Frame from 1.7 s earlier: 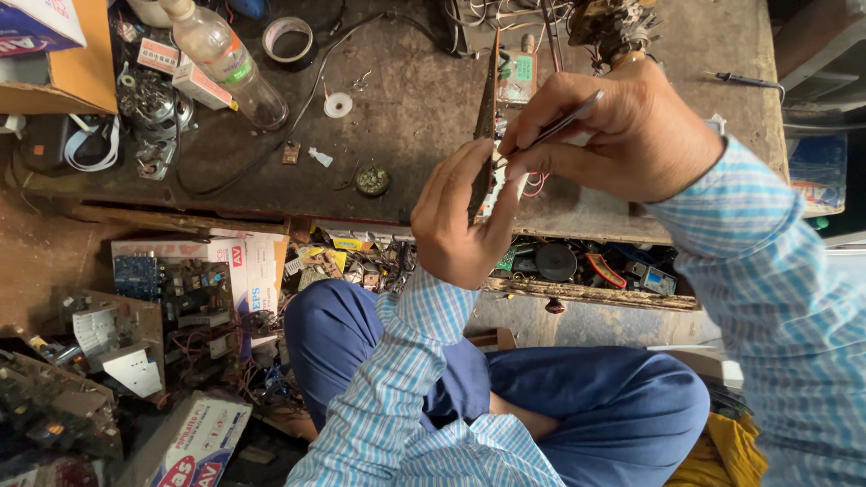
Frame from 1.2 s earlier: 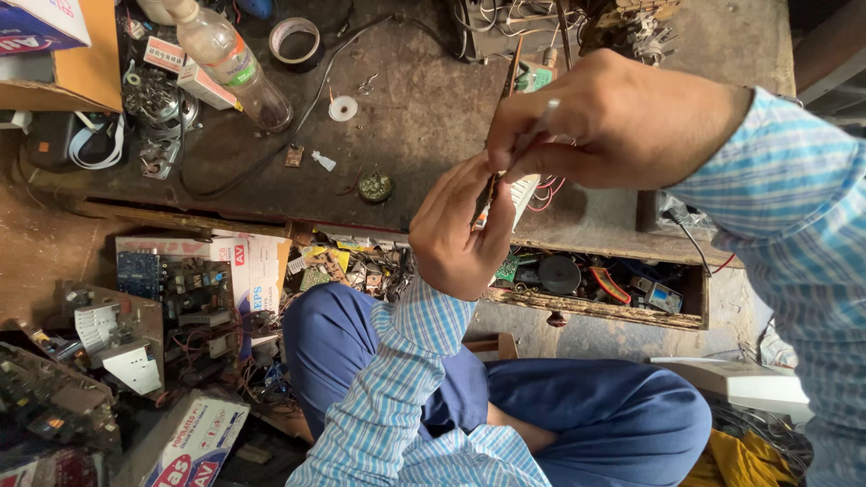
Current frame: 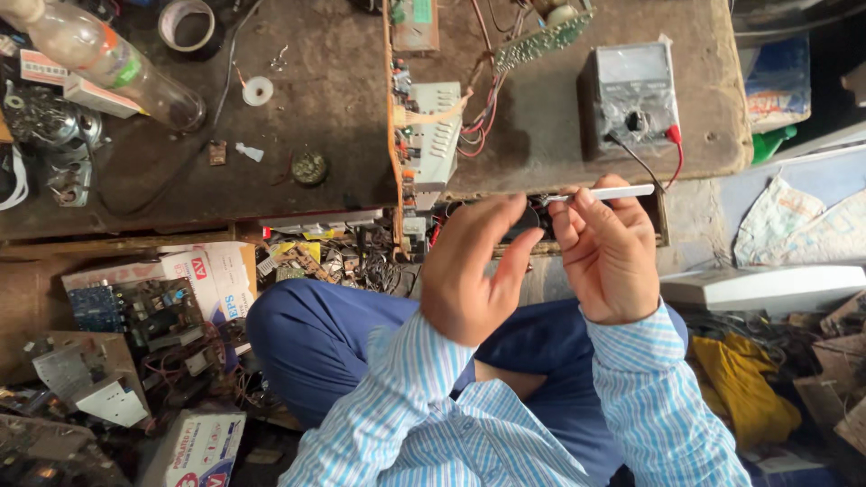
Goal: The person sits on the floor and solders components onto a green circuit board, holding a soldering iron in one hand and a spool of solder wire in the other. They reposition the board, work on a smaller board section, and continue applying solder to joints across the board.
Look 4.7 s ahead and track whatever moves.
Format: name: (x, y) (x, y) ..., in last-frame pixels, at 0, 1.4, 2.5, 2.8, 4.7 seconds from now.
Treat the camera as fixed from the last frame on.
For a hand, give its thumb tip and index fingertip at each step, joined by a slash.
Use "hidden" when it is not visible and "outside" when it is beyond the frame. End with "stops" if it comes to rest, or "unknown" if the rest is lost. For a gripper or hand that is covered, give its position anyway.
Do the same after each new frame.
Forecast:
green circuit board with yellow jumper wires: (409, 129) (409, 129) (459, 149) (478, 133) (490, 149)
left hand: (535, 225)/(512, 185) (134, 130)/(114, 113) (368, 228)/(370, 209) (405, 213)/(402, 193) (72, 351)/(84, 347)
right hand: (591, 197)/(599, 188) (543, 212)/(544, 199) (560, 168)/(562, 143) (568, 138)/(579, 100) (510, 272)/(514, 247)

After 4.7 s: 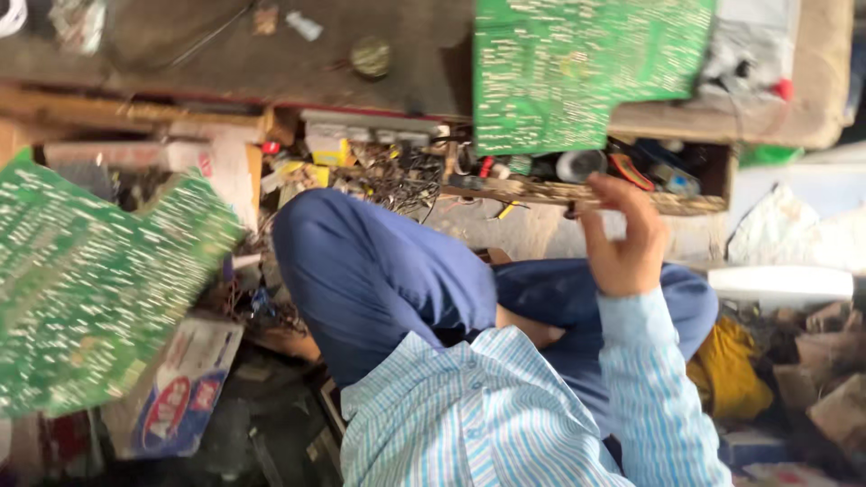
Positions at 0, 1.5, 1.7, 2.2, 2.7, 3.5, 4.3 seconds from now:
dark green circuit board with jacks: (101, 287) (509, 296) (531, 298) (664, 330) (663, 324) (622, 241) (592, 157)
left hand: (95, 207)/(104, 208) (512, 79)/(481, 101) (443, 141)/(445, 143) (447, 133)/(439, 151) (484, 81)/(494, 92) (538, 144)/(536, 124) (543, 71)/(543, 60)
right hand: (583, 207)/(595, 180) (590, 276)/(568, 284) (584, 294)/(576, 274) (719, 350)/(692, 322) (728, 352)/(699, 323) (683, 268)/(655, 242) (660, 190)/(630, 166)

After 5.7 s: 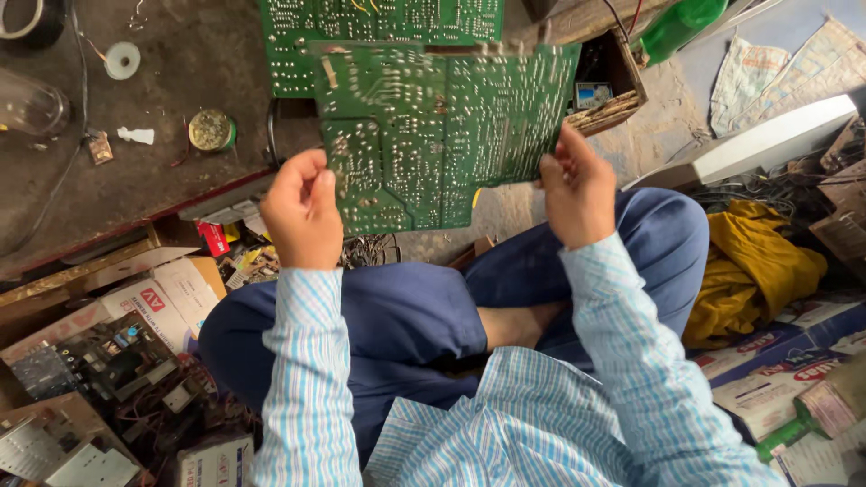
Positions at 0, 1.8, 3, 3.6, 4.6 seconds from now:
dark green circuit board with jacks: (436, 133) (414, 135) (411, 113) (416, 147) (446, 147)
left hand: (326, 177)/(325, 163) (378, 231)/(362, 224) (362, 202)/(355, 187) (384, 223)/(374, 211) (254, 208)/(227, 201)

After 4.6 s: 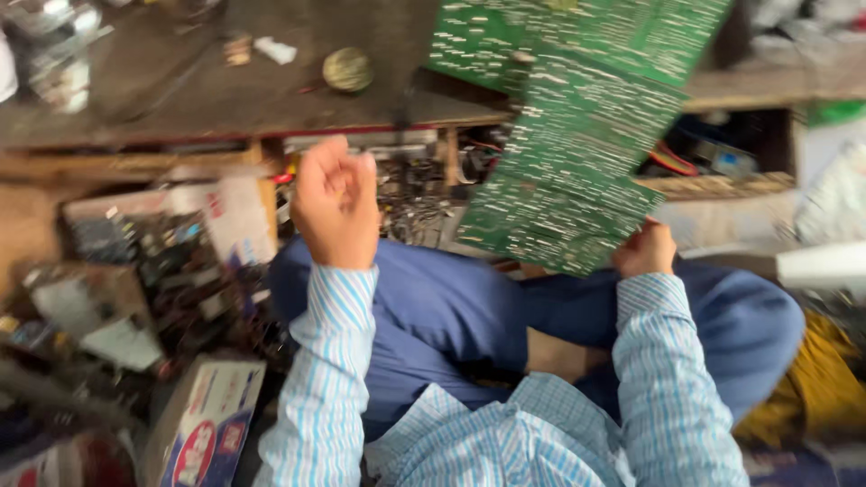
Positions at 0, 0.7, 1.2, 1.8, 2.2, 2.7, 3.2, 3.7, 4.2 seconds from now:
small white wire spool: hidden hidden hidden (344, 91) (342, 86) (343, 87) (328, 85) (560, 199) (565, 150)
yellow-handled soldering iron: hidden hidden (699, 273) (461, 114) (402, 107) (402, 108) (608, 202) (731, 277) (739, 284)
right hand: (648, 188)/(633, 179) (612, 138)/(586, 140) (711, 263)/(673, 264) (487, 153)/(489, 114) (422, 131)/(420, 99) (419, 132)/(416, 102) (625, 244)/(647, 198) (733, 315)/(748, 287) (735, 318)/(761, 289)

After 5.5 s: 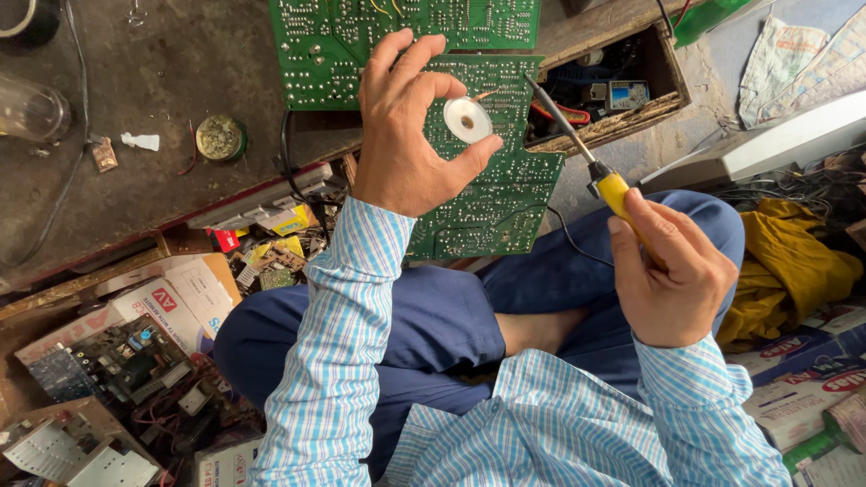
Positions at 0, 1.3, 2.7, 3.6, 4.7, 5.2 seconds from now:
small white wire spool: (467, 120) (470, 123) (471, 127) (461, 140) (482, 125) (474, 123)
yellow-handled soldering iron: (609, 187) (594, 177) (601, 170) (624, 195) (631, 202) (596, 191)
left hand: (490, 141)/(457, 100) (491, 144)/(462, 100) (490, 151)/(463, 107) (460, 175)/(432, 131) (492, 157)/(457, 118) (496, 143)/(459, 109)
right hand: (618, 220)/(631, 193) (605, 205)/(615, 182) (616, 199)/(621, 170) (647, 224)/(659, 189) (644, 232)/(661, 207) (608, 220)/(622, 192)

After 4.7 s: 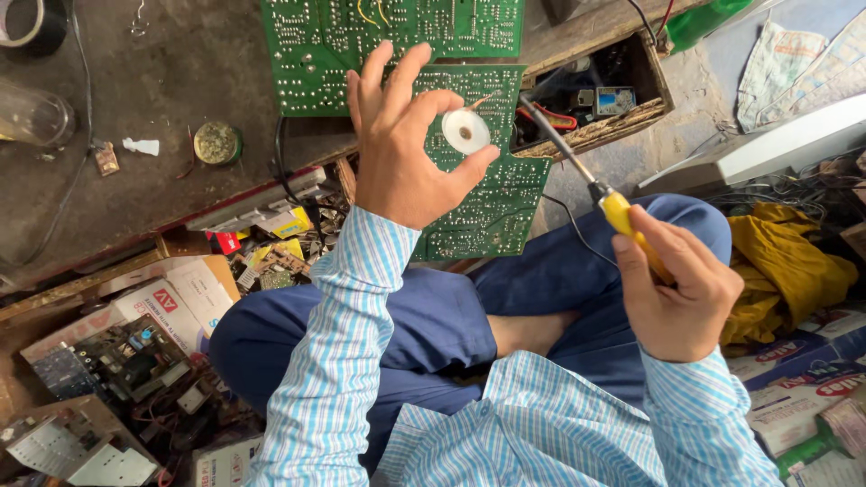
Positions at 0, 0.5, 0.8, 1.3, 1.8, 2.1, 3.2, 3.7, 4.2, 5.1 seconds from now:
dark green circuit board with jacks: (484, 173) (484, 173) (484, 173) (484, 173) (484, 173) (484, 173) (484, 173) (484, 173) (484, 173) (490, 199)
small white wire spool: (465, 131) (459, 129) (458, 127) (464, 131) (462, 133) (462, 135) (463, 139) (463, 142) (391, 164) (444, 182)
yellow-handled soldering iron: (612, 206) (578, 195) (573, 190) (572, 182) (580, 176) (581, 174) (579, 180) (585, 184) (642, 188) (578, 201)
left hand: (477, 162)/(441, 124) (481, 148)/(444, 115) (480, 144)/(445, 113) (490, 148)/(455, 116) (488, 150)/(456, 119) (489, 150)/(457, 119) (488, 156)/(458, 124) (485, 161)/(457, 128) (433, 177)/(388, 138) (467, 192)/(431, 159)
right hand: (624, 235)/(640, 211) (591, 223)/(603, 196) (584, 219)/(595, 192) (583, 212)/(591, 188) (593, 202)/(600, 183) (595, 203)/(602, 176) (594, 207)/(600, 179) (604, 213)/(611, 188) (648, 217)/(670, 188) (530, 201)/(549, 209)

